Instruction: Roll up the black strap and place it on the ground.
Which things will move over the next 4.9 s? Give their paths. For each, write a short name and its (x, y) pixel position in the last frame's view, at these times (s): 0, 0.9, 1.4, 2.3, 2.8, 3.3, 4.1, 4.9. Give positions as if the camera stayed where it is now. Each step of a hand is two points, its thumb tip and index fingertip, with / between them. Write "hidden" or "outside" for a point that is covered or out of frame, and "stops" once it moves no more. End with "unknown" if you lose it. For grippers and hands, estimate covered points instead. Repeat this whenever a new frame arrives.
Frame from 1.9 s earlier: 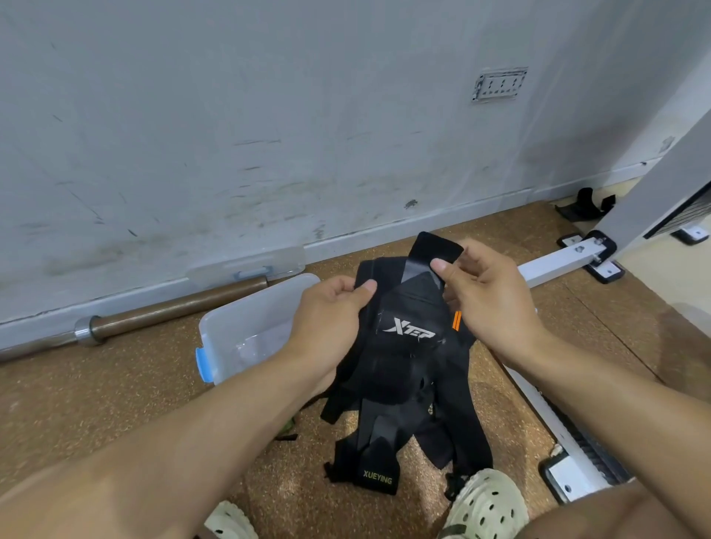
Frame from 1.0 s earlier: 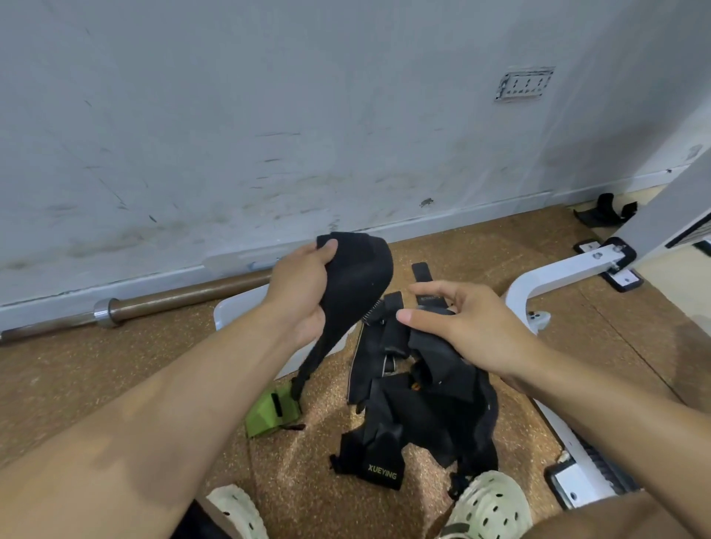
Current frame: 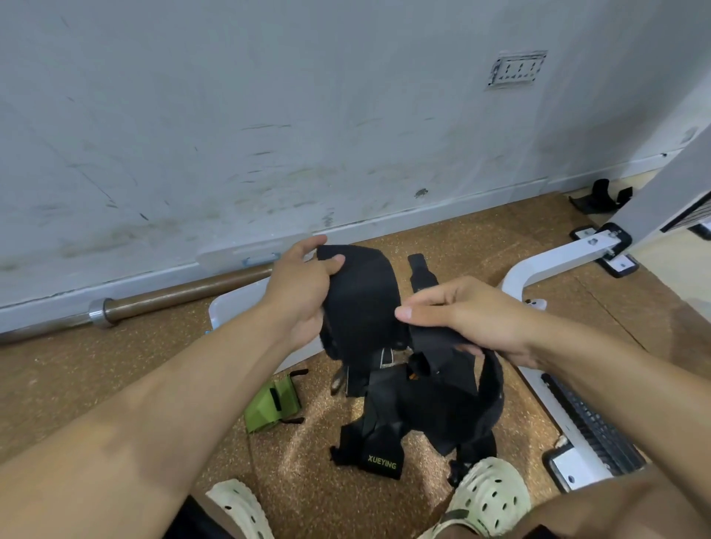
black XTEP wrist strap: (378, 317) (382, 312) (400, 311) (395, 311) (394, 317) (395, 324) (368, 355) (441, 344)
left hand: (342, 255)/(328, 232) (359, 267)/(328, 213) (384, 286)/(373, 218) (385, 288)/(342, 216) (377, 266)/(311, 235) (392, 276)/(339, 227) (394, 269)/(401, 236) (397, 302)/(423, 274)
right hand: (397, 308)/(389, 320) (413, 302)/(403, 300) (417, 288)/(418, 287) (405, 309)/(395, 303) (398, 293)/(399, 304) (408, 282)/(419, 301) (409, 329)/(389, 292) (436, 318)/(422, 316)

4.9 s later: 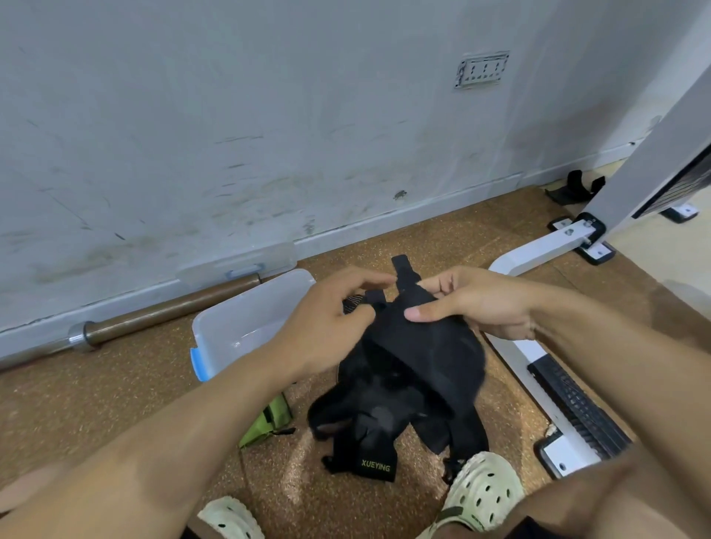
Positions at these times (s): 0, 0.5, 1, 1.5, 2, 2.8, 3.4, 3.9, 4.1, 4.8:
black XTEP wrist strap: (417, 345) (379, 330) (389, 328) (373, 317) (380, 292) (383, 303) (383, 308) (375, 305) (377, 305) (381, 307)
left hand: (372, 306)/(395, 277) (343, 291)/(362, 278) (362, 330)/(372, 267) (354, 281)/(361, 271) (388, 335)/(378, 249) (388, 296)/(388, 274) (366, 262)/(396, 283) (362, 273)/(369, 261) (369, 285)/(367, 254) (370, 272)/(384, 273)
right hand: (410, 319)/(398, 319) (386, 305)/(377, 315) (390, 291)/(384, 298) (387, 304)/(374, 291) (401, 287)/(400, 258) (397, 293)/(388, 263) (390, 291)/(383, 260) (397, 272)/(382, 255) (400, 287)/(382, 265) (390, 294)/(385, 267)

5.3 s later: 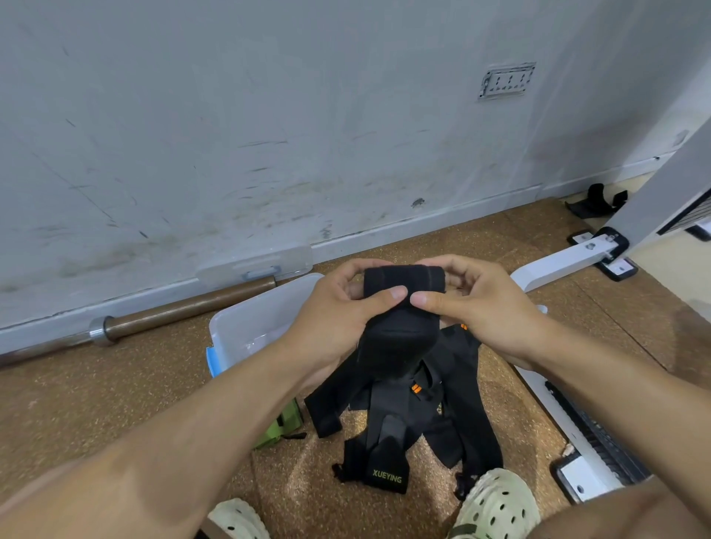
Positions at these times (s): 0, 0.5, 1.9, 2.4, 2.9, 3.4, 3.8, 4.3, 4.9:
left hand: (402, 292)/(396, 268) (399, 272)/(418, 285) (392, 283)/(402, 285) (399, 302)/(396, 273) (396, 282)/(402, 281) (400, 309)/(393, 273) (403, 284)/(403, 273) (396, 296)/(389, 270) (405, 283)/(401, 272)
right hand: (419, 300)/(411, 272) (406, 308)/(416, 275) (413, 317)/(408, 282) (415, 306)/(406, 272) (416, 312)/(423, 276) (416, 294)/(403, 272) (417, 303)/(418, 258) (421, 279)/(407, 263) (422, 299)/(417, 265)

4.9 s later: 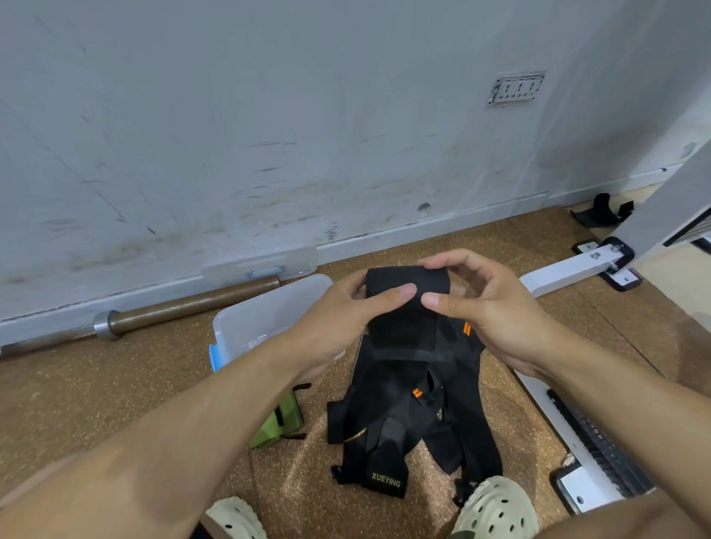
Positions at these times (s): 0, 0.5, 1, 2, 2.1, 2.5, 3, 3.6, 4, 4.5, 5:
left hand: (412, 287)/(408, 275) (409, 306)/(402, 272) (412, 281)/(404, 275) (413, 312)/(401, 271) (413, 312)/(398, 268) (402, 270)/(426, 283) (404, 301)/(398, 271) (424, 307)/(407, 270) (416, 287)/(417, 282) (413, 324)/(403, 271) (422, 305)/(409, 278)
right hand: (429, 303)/(425, 269) (433, 293)/(417, 263) (424, 305)/(417, 266) (427, 304)/(416, 269) (427, 307)/(418, 266) (422, 319)/(419, 274) (423, 314)/(416, 259) (425, 329)/(419, 274) (422, 329)/(425, 273) (427, 319)/(412, 263) (427, 310)/(419, 263)

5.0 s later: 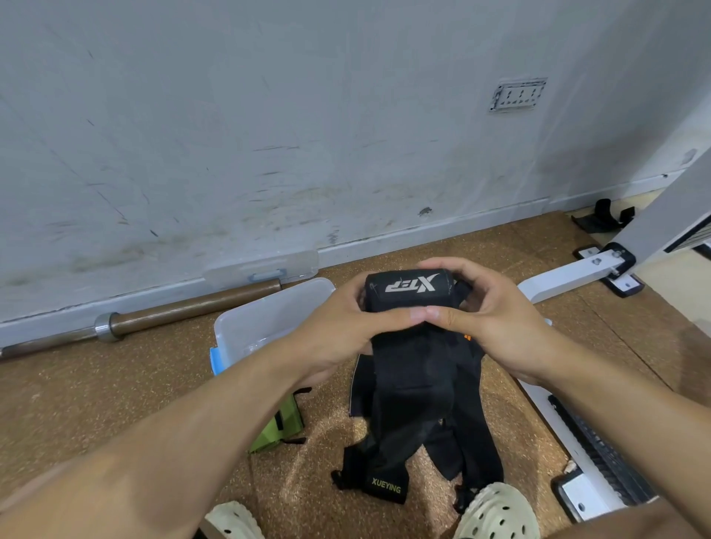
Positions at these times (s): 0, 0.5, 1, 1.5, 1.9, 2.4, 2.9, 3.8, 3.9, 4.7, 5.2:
left hand: (424, 311)/(411, 283) (402, 287)/(406, 285) (406, 320)/(403, 272) (403, 285)/(409, 281) (405, 315)/(399, 274) (413, 312)/(401, 278) (411, 305)/(395, 277) (404, 286)/(397, 274) (399, 291)/(394, 273) (411, 300)/(399, 271) (407, 335)/(401, 276)
right hand: (429, 315)/(421, 268) (424, 328)/(419, 279) (426, 299)/(407, 290) (423, 322)/(425, 273) (428, 290)/(419, 261) (425, 312)/(418, 268) (417, 322)/(422, 259) (418, 318)/(419, 273) (414, 324)/(416, 276) (417, 319)/(422, 255) (423, 291)/(405, 282)

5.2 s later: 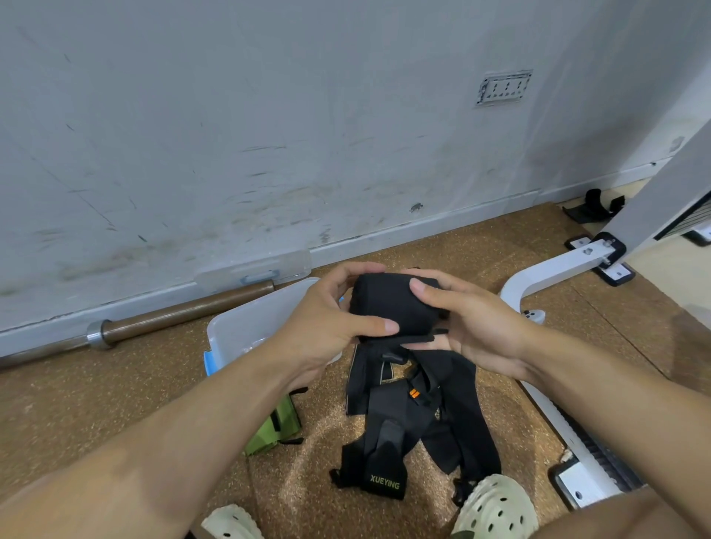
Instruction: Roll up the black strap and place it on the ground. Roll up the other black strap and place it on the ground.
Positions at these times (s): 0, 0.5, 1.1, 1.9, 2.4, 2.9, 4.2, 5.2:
black XTEP wrist strap: (396, 303) (397, 304) (362, 336) (328, 391) (305, 405) (279, 412) (286, 415) (286, 415)
black XUEYING wrist strap: (381, 458) (381, 458) (381, 458) (381, 458) (381, 458) (381, 458) (381, 458) (381, 411)
left hand: (397, 332)/(389, 273) (392, 289)/(388, 283) (347, 308)/(325, 286) (265, 283)/(238, 261) (255, 286)/(230, 251) (263, 287)/(233, 251) (358, 294)/(338, 252) (353, 330)/(346, 287)
right hand: (411, 287)/(393, 279) (412, 310)/(405, 270) (363, 329)/(370, 301) (331, 402)/(332, 360) (308, 404)/(325, 378) (283, 411)/(300, 386) (413, 371)/(423, 349) (378, 378)/(378, 368)

